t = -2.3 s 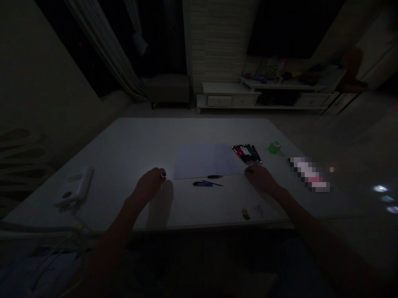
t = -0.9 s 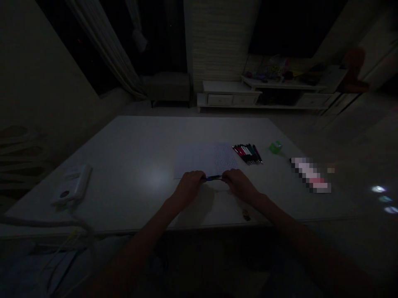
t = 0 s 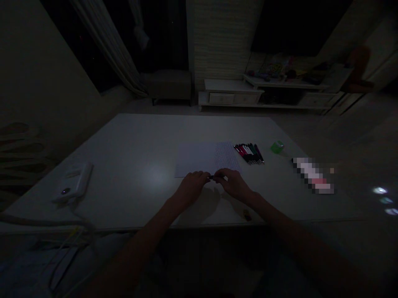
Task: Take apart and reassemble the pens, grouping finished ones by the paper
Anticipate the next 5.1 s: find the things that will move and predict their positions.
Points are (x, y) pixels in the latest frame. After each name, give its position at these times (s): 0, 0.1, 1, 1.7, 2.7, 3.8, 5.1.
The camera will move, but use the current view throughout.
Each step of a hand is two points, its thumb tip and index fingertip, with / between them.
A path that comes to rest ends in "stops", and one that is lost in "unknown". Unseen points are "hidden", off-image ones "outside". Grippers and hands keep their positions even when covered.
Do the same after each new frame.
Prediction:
blue pen: (206, 178) (207, 177) (201, 175) (206, 177) (199, 176) (207, 176) (210, 173)
left hand: (209, 182)/(209, 180) (208, 181)/(209, 180) (201, 177)/(202, 179) (207, 181)/(207, 182) (198, 179)/(198, 181) (205, 180)/(205, 178) (208, 177)/(209, 175)
right hand: (215, 179)/(214, 179) (216, 175)/(214, 174) (222, 172)/(218, 171) (214, 179)/(211, 176) (223, 174)/(221, 174) (218, 175)/(217, 176) (218, 169)/(221, 182)

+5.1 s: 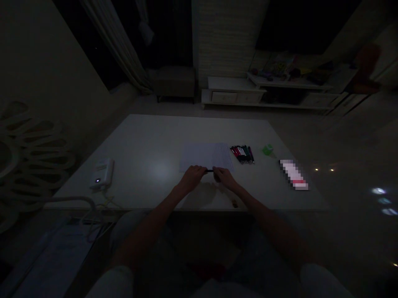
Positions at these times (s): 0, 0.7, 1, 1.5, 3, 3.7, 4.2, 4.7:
blue pen: (208, 171) (209, 169) (208, 170) (208, 170) (236, 159) (235, 160) (226, 165) (228, 165)
right hand: (214, 168)/(216, 178) (214, 167)/(216, 177) (214, 166)/(216, 176) (213, 166)/(216, 178) (240, 151)/(238, 156) (248, 148)/(243, 159) (228, 153)/(221, 162) (218, 165)/(216, 167)

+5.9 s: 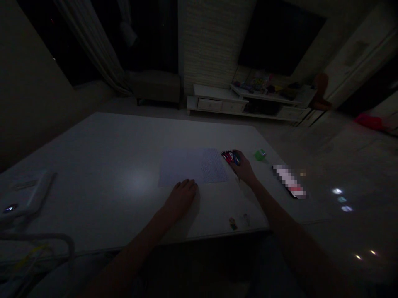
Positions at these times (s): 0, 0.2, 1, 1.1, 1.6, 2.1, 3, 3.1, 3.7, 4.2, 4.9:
blue pen: (236, 158) (247, 155) (244, 159) (244, 159) hidden hidden hidden hidden hidden hidden hidden
bunch of pens: (229, 157) (229, 157) (229, 157) (229, 157) (236, 156) (214, 156) (157, 184) (157, 180) (117, 157) (122, 160) (123, 161)
left hand: (192, 193)/(197, 186) (191, 193)/(196, 186) (190, 191)/(195, 184) (190, 191)/(196, 183) (190, 190)/(197, 181) (197, 177)/(195, 170) (197, 177)/(191, 169) (192, 170)/(189, 171) (135, 160)/(114, 149) (139, 160)/(116, 153) (139, 161)/(119, 152)
right hand: (231, 162)/(233, 151) (246, 159)/(249, 151) (246, 162)/(248, 159) (241, 160)/(250, 156) (232, 163)/(240, 159) (214, 163)/(216, 159) (186, 174)/(181, 174) (187, 175)/(181, 177) (213, 180)/(213, 171) stops

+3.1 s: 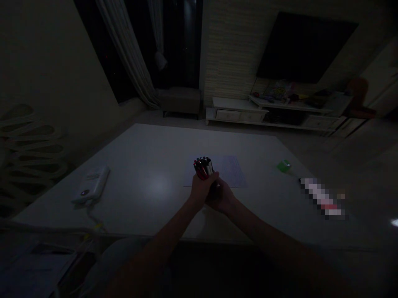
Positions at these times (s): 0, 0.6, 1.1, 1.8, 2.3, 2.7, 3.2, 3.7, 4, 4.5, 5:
bunch of pens: (205, 171) (159, 158) (161, 160) (163, 160) stops
red pen: hidden hidden hidden hidden hidden (165, 165) (165, 165) (187, 165) (204, 165) (214, 180) (221, 186)
black grip section of red pen: hidden hidden hidden hidden hidden hidden hidden hidden (209, 178) (225, 184) (227, 186)
left hand: (218, 173)/(214, 174) (166, 162)/(151, 152) (169, 162)/(152, 155) (169, 163)/(154, 155) (170, 164)/(156, 156) (163, 166)/(160, 167) (162, 172)/(160, 172) unknown
right hand: (212, 177)/(207, 179) (234, 186)/(234, 177) (233, 185)/(233, 176) (233, 185)/(233, 175) (233, 185)/(233, 176) (241, 178)/(239, 173) (233, 185)/(232, 176) (236, 181)/(235, 172) (228, 181)/(221, 190) (227, 183)/(230, 194) (230, 180)/(232, 193)

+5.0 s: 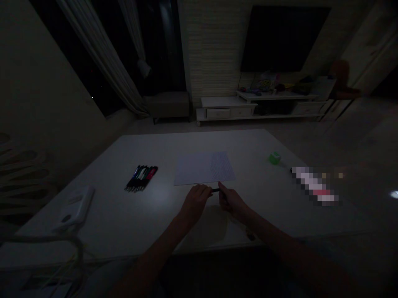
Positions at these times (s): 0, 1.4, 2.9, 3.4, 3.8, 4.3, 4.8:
red pen: (210, 190) (206, 193) (204, 189) (193, 186) (196, 190) (194, 191) (198, 196)
black grip section of red pen: (216, 190) (213, 193) (214, 188) (223, 182) (216, 184) stops
thin ink refill of red pen: hidden hidden hidden (203, 183) (206, 187) (203, 189) (207, 194)
left hand: (211, 195)/(212, 194) (207, 194)/(210, 194) (208, 194)/(210, 190) (196, 187)/(198, 188) (199, 190)/(201, 192) (196, 192)/(199, 193) (200, 196)/(203, 197)
right hand: (219, 183)/(222, 197) (215, 188)/(216, 195) (216, 189)/(216, 187) (224, 183)/(223, 180) (218, 182)/(217, 183) (218, 190)/(218, 190) (215, 189)/(213, 189)

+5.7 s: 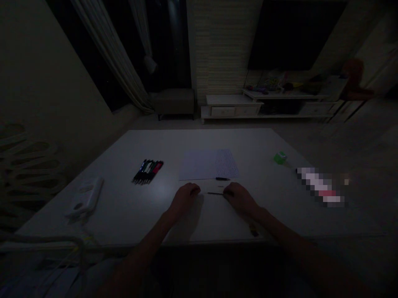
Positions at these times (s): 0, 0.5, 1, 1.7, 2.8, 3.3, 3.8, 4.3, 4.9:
red pen: (196, 192) (204, 196) (200, 198) (203, 198) (198, 192) (208, 198) (202, 192) stops
thin ink refill of red pen: (216, 194) (216, 194) (218, 194) (215, 194) (219, 190) (214, 196) (212, 188) (209, 187) (212, 189)
left hand: (199, 192)/(202, 193) (210, 201)/(215, 196) (175, 189)/(175, 190) (208, 203)/(209, 199) (202, 192)/(203, 190) (212, 200)/(215, 199) (206, 193)/(207, 192) stops
right hand: (226, 196)/(225, 195) (226, 194)/(225, 193) (259, 184)/(258, 185) (224, 197)/(223, 195) (224, 191)/(223, 191) (217, 197)/(216, 198) (224, 185)/(223, 183) (225, 187)/(221, 185) (222, 189)/(218, 188)

